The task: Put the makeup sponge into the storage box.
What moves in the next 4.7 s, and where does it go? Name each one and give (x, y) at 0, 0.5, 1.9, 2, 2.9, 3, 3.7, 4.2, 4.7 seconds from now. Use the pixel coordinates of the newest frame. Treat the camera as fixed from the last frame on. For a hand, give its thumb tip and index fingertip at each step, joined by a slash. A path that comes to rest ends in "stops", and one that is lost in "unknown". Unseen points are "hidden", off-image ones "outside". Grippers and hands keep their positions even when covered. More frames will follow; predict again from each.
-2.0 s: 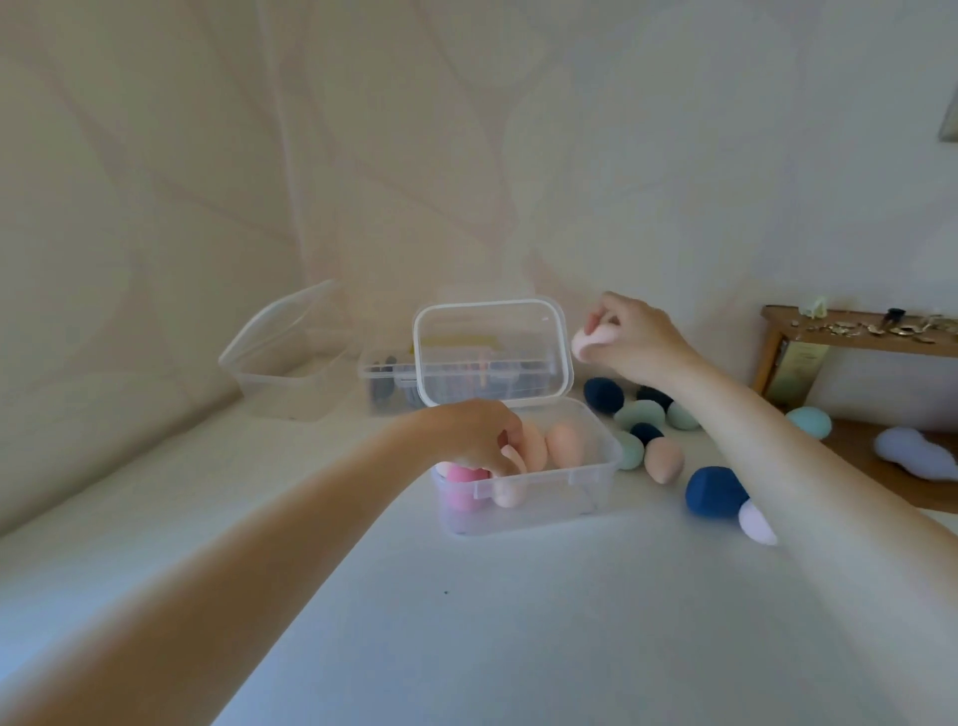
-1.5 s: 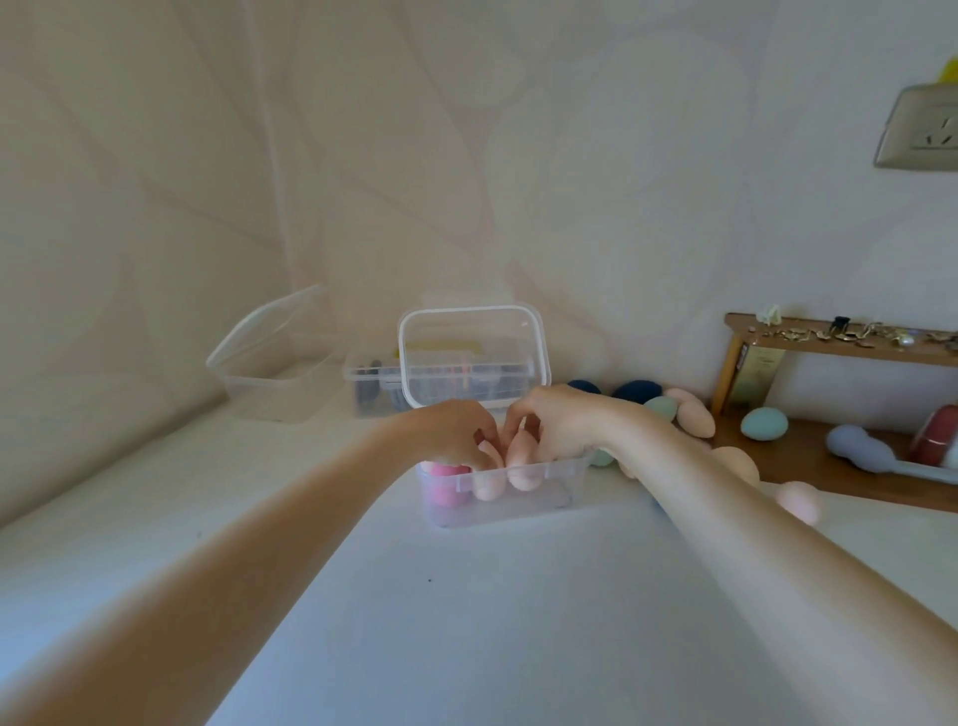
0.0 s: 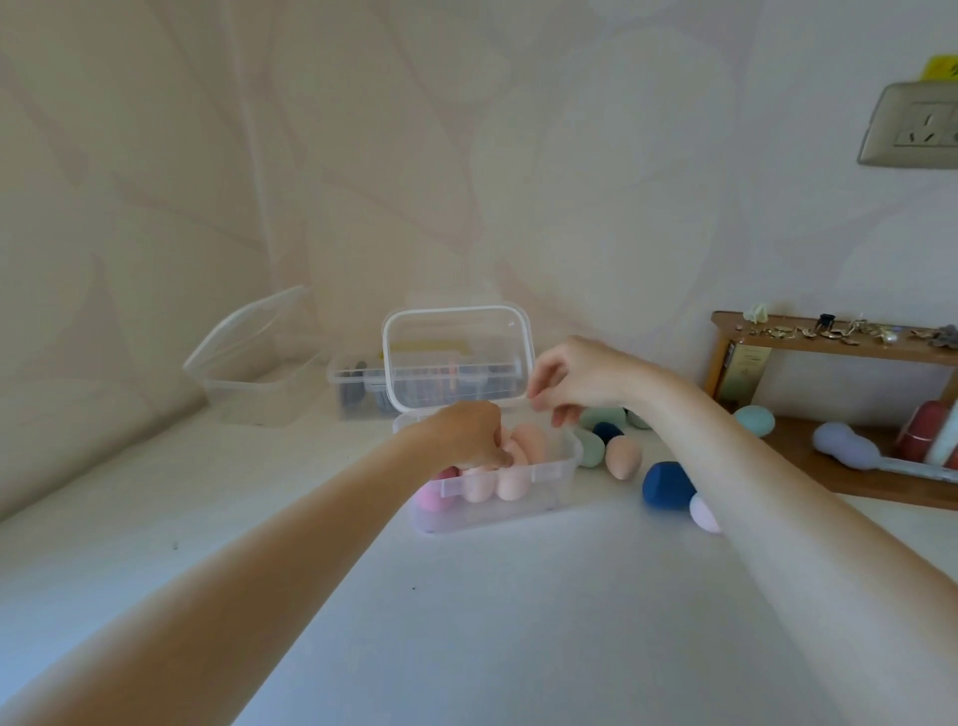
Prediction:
pale pink makeup sponge: (477, 481) (479, 482) (474, 482) (473, 482) (510, 512) (513, 512) (515, 503) stops
pale pink makeup sponge: (512, 475) (512, 476) (510, 479) (509, 479) (545, 502) stops
peach makeup sponge: (623, 457) hidden (543, 471) (588, 494) stops
light lilac-pink makeup sponge: (705, 513) (705, 513) (705, 513) (705, 513) (688, 501) (677, 504) (504, 455) (486, 505) (490, 518)
left hand: (508, 455)/(493, 453) (506, 448)/(512, 446) (521, 456)/(507, 466) (509, 456)/(500, 469) (565, 456)/(559, 463) (570, 461)/(565, 469) (481, 493)/(475, 463) (461, 489)/(470, 470) (456, 484)/(454, 482)
right hand: (536, 407)/(530, 404) (622, 433)/(615, 419) (534, 440)/(531, 445) (552, 417)/(535, 420) (657, 490)/(630, 442) (647, 503)/(631, 430) (479, 416)/(477, 446) (485, 499)/(464, 480) (479, 493)/(461, 483)

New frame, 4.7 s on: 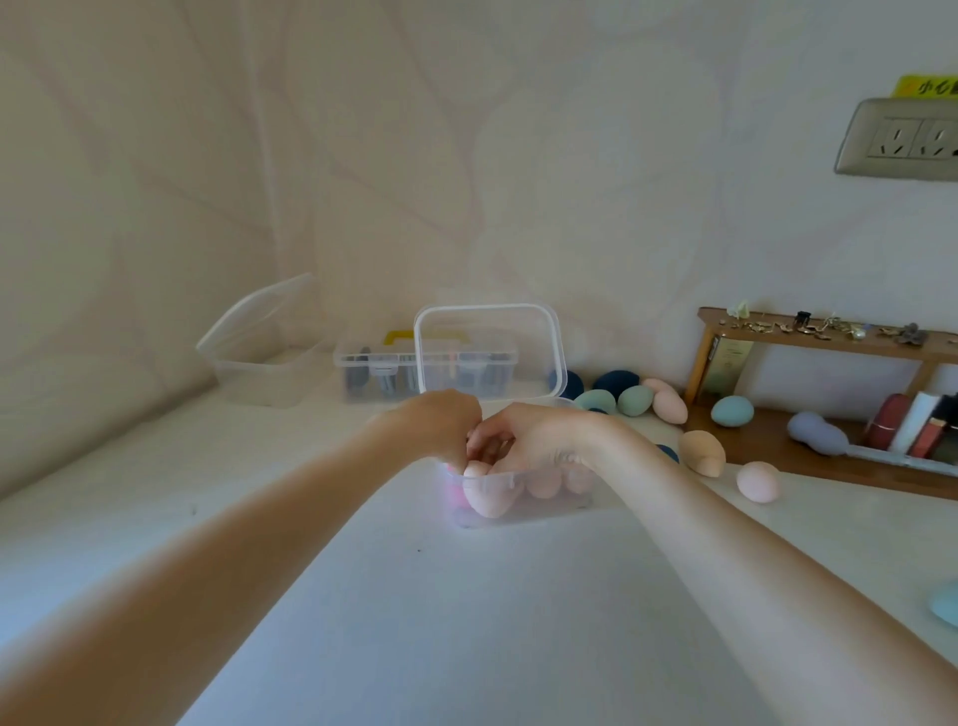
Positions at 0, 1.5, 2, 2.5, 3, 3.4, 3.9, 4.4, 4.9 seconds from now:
beige-orange makeup sponge: (702, 454) (702, 454) (702, 454) (702, 454) (672, 385) (559, 414) (528, 454) (524, 470) (515, 486)
left hand: (457, 460)/(456, 457) (479, 446)/(470, 448) (477, 451)/(466, 457) (531, 439)/(531, 431) (513, 455)/(529, 446) (502, 447)/(511, 443) (511, 435)/(485, 441) (489, 459)/(506, 464) (504, 456)/(505, 451)
right hand: (479, 467)/(461, 459) (498, 463)/(495, 458) (520, 438)/(499, 439) (640, 368)/(625, 380) (655, 396)/(662, 364) (558, 413)/(544, 416) (523, 455)/(506, 448) (516, 478)/(500, 467) (509, 489)/(518, 477)

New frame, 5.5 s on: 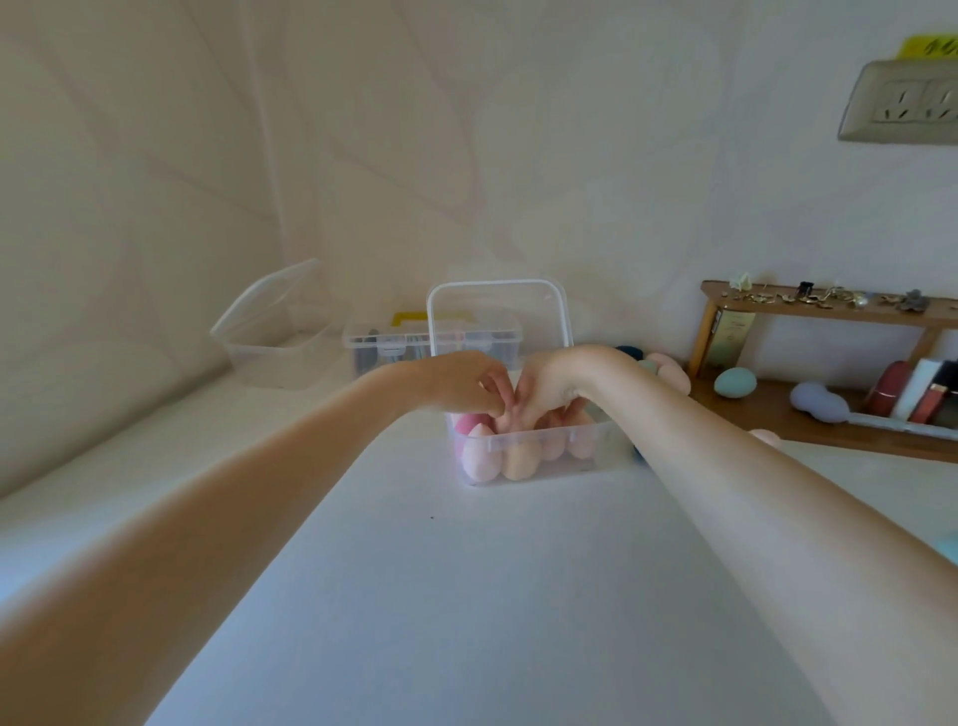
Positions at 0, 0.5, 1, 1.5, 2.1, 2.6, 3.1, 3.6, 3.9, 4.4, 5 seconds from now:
soft pink makeup sponge: (763, 442) (763, 442) (648, 348) (566, 415) (555, 449) stops
pale pink makeup sponge: (674, 379) (674, 379) (674, 379) (674, 379) (674, 379) (674, 379) (674, 379) (666, 382) (634, 317) (588, 396) (590, 435)
left hand: (495, 408)/(516, 412) (576, 383)/(595, 399) (553, 390)/(572, 402) (541, 433)/(538, 433) (532, 427)/(526, 436) (533, 431)/(536, 431) (576, 357)/(589, 372) (582, 358)/(593, 370) (574, 387)/(574, 394) (572, 431)/(567, 427) (554, 430)/(543, 445)
right hand: (507, 448)/(525, 439) (707, 390)/(686, 388) (625, 345)/(629, 323) (585, 411)/(529, 405) (543, 455)/(535, 435) (562, 440)/(544, 430) (660, 343)/(636, 351) (671, 373)/(665, 358) (608, 323)/(618, 305) (591, 409)/(559, 400) (561, 430)/(572, 423)

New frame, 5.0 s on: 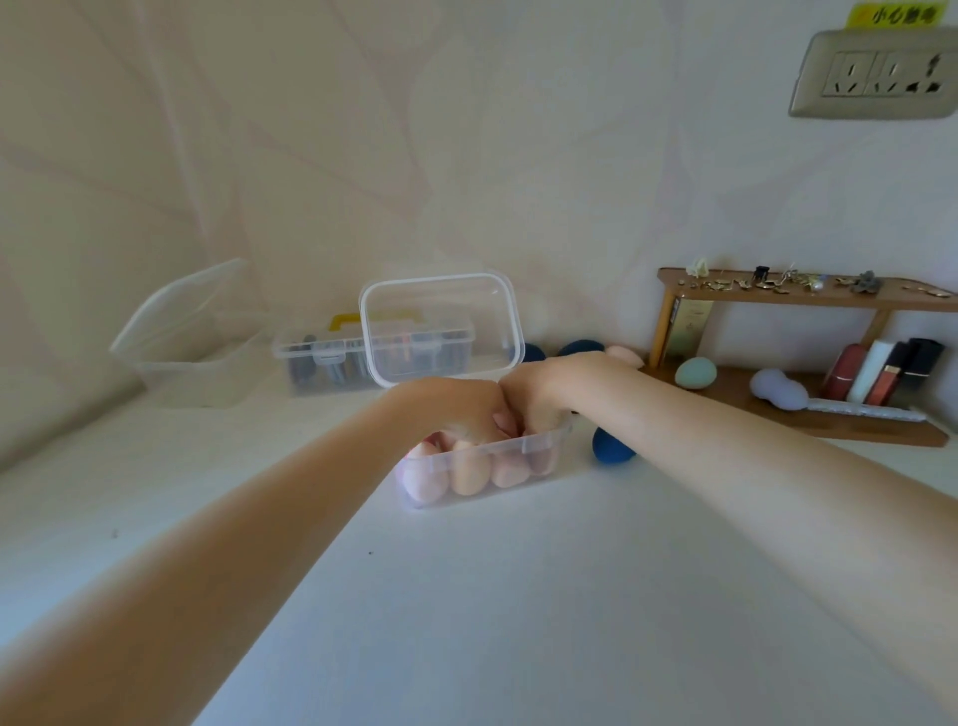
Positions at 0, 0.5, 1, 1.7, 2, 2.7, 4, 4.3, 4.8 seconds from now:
clear lidded storage box: (477, 451) (477, 451) (477, 451) (472, 436) (469, 442) (439, 430) (325, 368) (278, 374) (278, 374)
clear lidded storage box: (192, 356) (192, 356) (192, 356) (192, 356) (192, 356) (192, 356) (230, 462) (422, 454) (439, 446)
soft pink makeup sponge: (510, 464) (510, 467) (488, 481) (488, 481) (488, 481) (488, 481) hidden hidden hidden
pale pink makeup sponge: (542, 449) (542, 458) (524, 481) (524, 481) (524, 481) (524, 481) hidden hidden hidden
left hand: (506, 442)/(494, 460) (510, 440)/(497, 453) (382, 362)/(395, 359) (320, 268)/(382, 307) (433, 443)/(422, 435) (400, 446)/(390, 411) (300, 478)/(255, 490) (430, 507)/(406, 502) (431, 443)/(419, 407)
right hand: (514, 440)/(525, 433) (521, 444)/(528, 432) (515, 360)/(518, 367) (562, 256)/(544, 298) (516, 451)/(524, 437) (489, 448)/(491, 419) (370, 382)/(354, 359) (558, 388)/(529, 375) (534, 418)/(540, 405)

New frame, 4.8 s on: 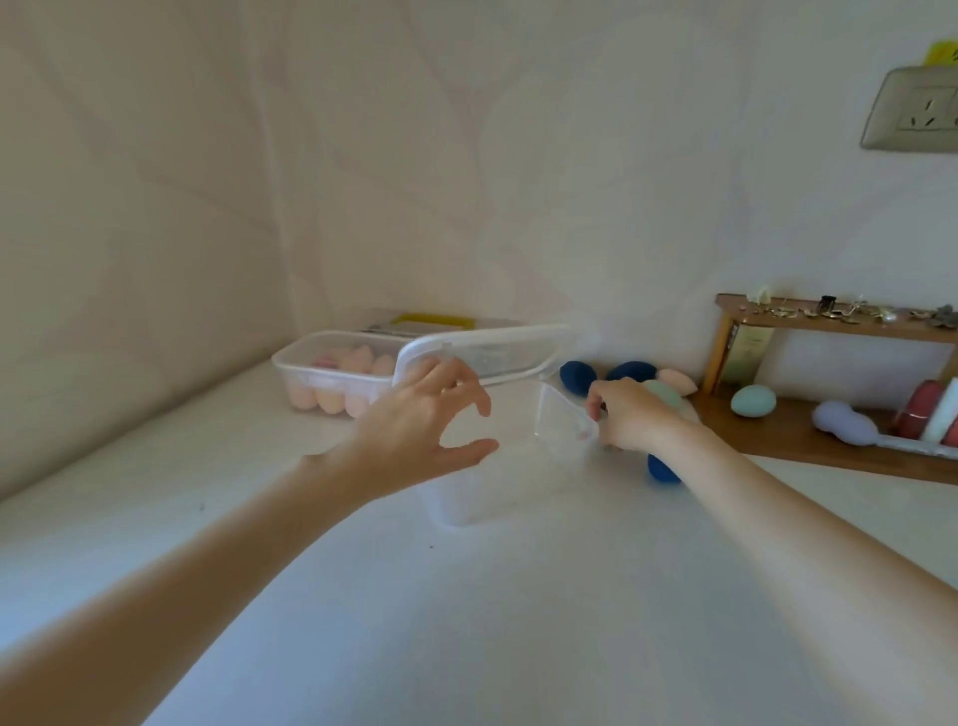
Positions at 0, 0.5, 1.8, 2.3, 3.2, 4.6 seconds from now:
clear lidded storage box: (501, 449) (486, 451) (551, 426) stops
mint green makeup sponge: (588, 430) (543, 385) (491, 430) (489, 434) (493, 432) hidden
mint green makeup sponge: (608, 397) (608, 397) (608, 397) (608, 397) (525, 425) (525, 414)
left hand: (497, 444)/(483, 411) (496, 461)/(490, 378) (504, 433)/(509, 404) (494, 429)/(494, 398) (497, 414)/(499, 386) (517, 416)/(526, 381)
right hand: (589, 432)/(595, 420) (533, 403)/(534, 389) (512, 450)/(509, 443) (639, 372)/(627, 376) (535, 435)/(531, 405) (600, 363)/(601, 357)

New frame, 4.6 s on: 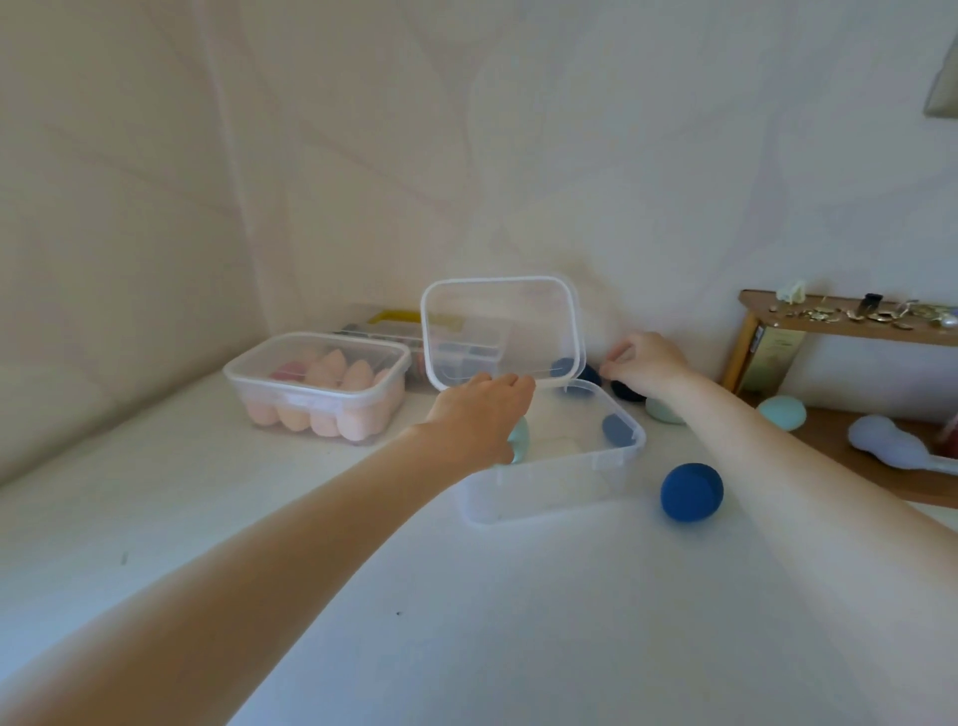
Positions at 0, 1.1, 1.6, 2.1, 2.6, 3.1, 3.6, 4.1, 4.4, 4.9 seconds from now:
navy blue makeup sponge: (575, 374) (558, 418) (551, 423) (549, 426) (554, 426) (554, 427) (558, 430) (557, 429) (554, 428) (549, 425)
navy blue makeup sponge: (627, 388) (627, 388) (627, 388) (627, 388) (627, 388) (627, 388) (634, 380) (612, 322) (592, 404) (584, 427)
left hand: (508, 437)/(518, 395) (501, 439)/(521, 394) (524, 440)/(535, 408) (513, 419)/(530, 391) (564, 433)/(565, 398) (556, 433)/(567, 394) (558, 431)/(570, 395) (564, 431)/(577, 394) (580, 422)/(553, 428) (557, 423)/(560, 400)
right hand: (604, 371)/(605, 362) (562, 442)/(545, 409) (557, 444)/(557, 423) (563, 425)/(561, 432) (625, 355)/(604, 357) (621, 423)/(628, 403) (645, 393)/(633, 396) (591, 342)/(590, 310) (595, 417)/(575, 401) (569, 442)/(569, 416)

